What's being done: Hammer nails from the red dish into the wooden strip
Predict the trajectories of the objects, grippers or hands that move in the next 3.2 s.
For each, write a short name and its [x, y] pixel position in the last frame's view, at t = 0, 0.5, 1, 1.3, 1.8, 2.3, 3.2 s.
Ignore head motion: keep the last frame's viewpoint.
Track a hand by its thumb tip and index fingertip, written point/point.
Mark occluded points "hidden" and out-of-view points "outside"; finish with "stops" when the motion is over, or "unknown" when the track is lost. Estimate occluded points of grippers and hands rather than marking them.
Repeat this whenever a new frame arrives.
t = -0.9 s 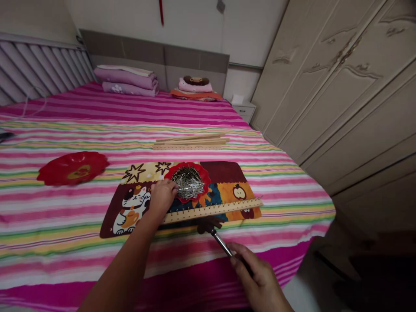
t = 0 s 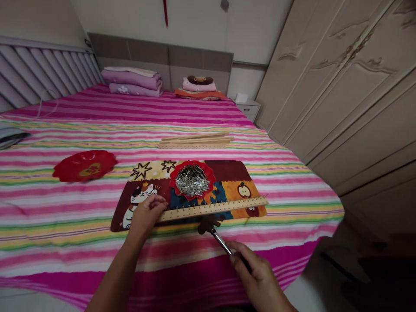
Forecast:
claw hammer with black grip: [224, 246] [221, 248] [214, 242] [195, 222] [211, 234] [231, 239] [222, 243]
left hand: [167, 202]/[165, 202] [169, 209]/[167, 210] [170, 211]/[169, 212] [169, 213]/[170, 213] [168, 211]/[169, 207] [181, 188]/[180, 191] [163, 212]/[160, 213]
right hand: [231, 255]/[224, 245] [229, 257]/[221, 247] [222, 250]/[214, 240] [202, 228]/[192, 219] [219, 243]/[211, 233] [239, 251]/[233, 239] [230, 256]/[224, 243]

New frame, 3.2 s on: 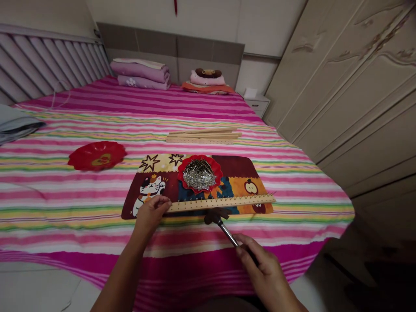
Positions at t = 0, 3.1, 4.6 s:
claw hammer with black grip: [229, 236] [221, 245] [193, 221]
left hand: [171, 202]/[168, 204] [161, 205]/[159, 199] [163, 204]/[165, 206]
right hand: [238, 249]/[232, 236] [229, 260]/[223, 246] [202, 228]/[193, 221]

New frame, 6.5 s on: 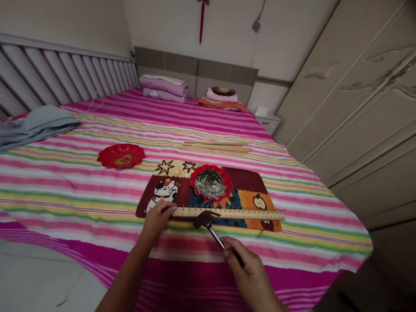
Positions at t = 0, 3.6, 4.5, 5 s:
claw hammer with black grip: [218, 240] [243, 291] [292, 265] [280, 232]
right hand: [225, 249]/[219, 241] [253, 311]/[245, 298] [292, 249]/[291, 250] [278, 222]/[276, 220]

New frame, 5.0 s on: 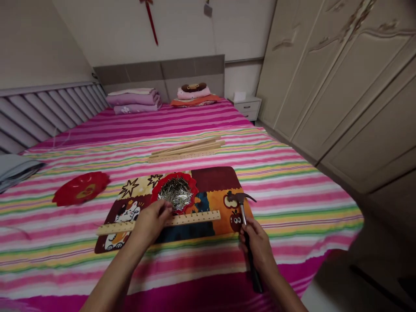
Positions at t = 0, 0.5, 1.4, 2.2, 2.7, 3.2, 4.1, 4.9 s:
claw hammer with black grip: [246, 234] [249, 233] [249, 232] [249, 234] [250, 235] [250, 231] [253, 233] [267, 245]
left hand: [171, 208]/[172, 210] [187, 197]/[189, 199] [190, 192]/[183, 191] [220, 216]/[216, 213] [219, 213]/[217, 214] [219, 215]/[220, 215] [220, 218]/[222, 219] [184, 196]/[182, 200]
right hand: [242, 223]/[244, 220] [244, 222]/[245, 220] [245, 224]/[245, 221] [246, 224]/[244, 221] [246, 225]/[244, 221] [248, 224]/[245, 221] [259, 244]/[250, 225] [272, 256]/[265, 238]

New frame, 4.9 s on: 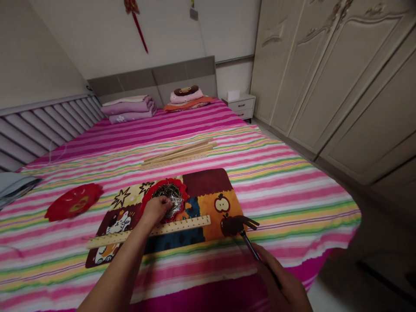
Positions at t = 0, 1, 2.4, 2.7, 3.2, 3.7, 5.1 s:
claw hammer with black grip: [253, 250] [249, 258] [227, 237] [215, 236] [220, 236] [237, 242] [244, 256]
left hand: [173, 203]/[171, 207] [202, 222]/[201, 222] [202, 223]/[205, 224] [201, 225]/[204, 226] [202, 224]/[204, 226] [200, 226]/[202, 224] [173, 221]/[173, 208]
right hand: [257, 262]/[252, 243] [250, 267]/[245, 249] [237, 251]/[226, 230] [227, 250]/[215, 231] [230, 249]/[217, 229] [243, 254]/[235, 233] [249, 269]/[244, 249]

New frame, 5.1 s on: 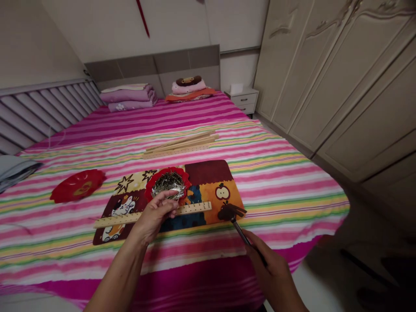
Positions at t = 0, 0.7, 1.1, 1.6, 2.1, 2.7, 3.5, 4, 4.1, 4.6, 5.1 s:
claw hammer with black grip: [242, 235] [240, 238] [239, 238] [237, 240] [225, 239] [211, 221] [223, 232] [221, 234] [221, 234] [225, 237] [225, 237]
left hand: [178, 203]/[177, 192] [198, 210]/[196, 208] [199, 206]/[199, 203] [198, 206]/[199, 203] [198, 206]/[200, 205] [198, 208]/[202, 209] [170, 199]/[172, 201] [167, 194]/[169, 190] [167, 197]/[170, 193] [190, 210]/[193, 208] [192, 208]/[194, 206]
right hand: [246, 245]/[242, 230] [245, 248]/[239, 233] [244, 249]/[238, 234] [242, 250]/[236, 234] [231, 250]/[225, 234] [217, 232]/[209, 215] [226, 244]/[224, 227] [223, 246]/[222, 229] [224, 247]/[223, 230] [228, 248]/[228, 233] [228, 248]/[227, 233]

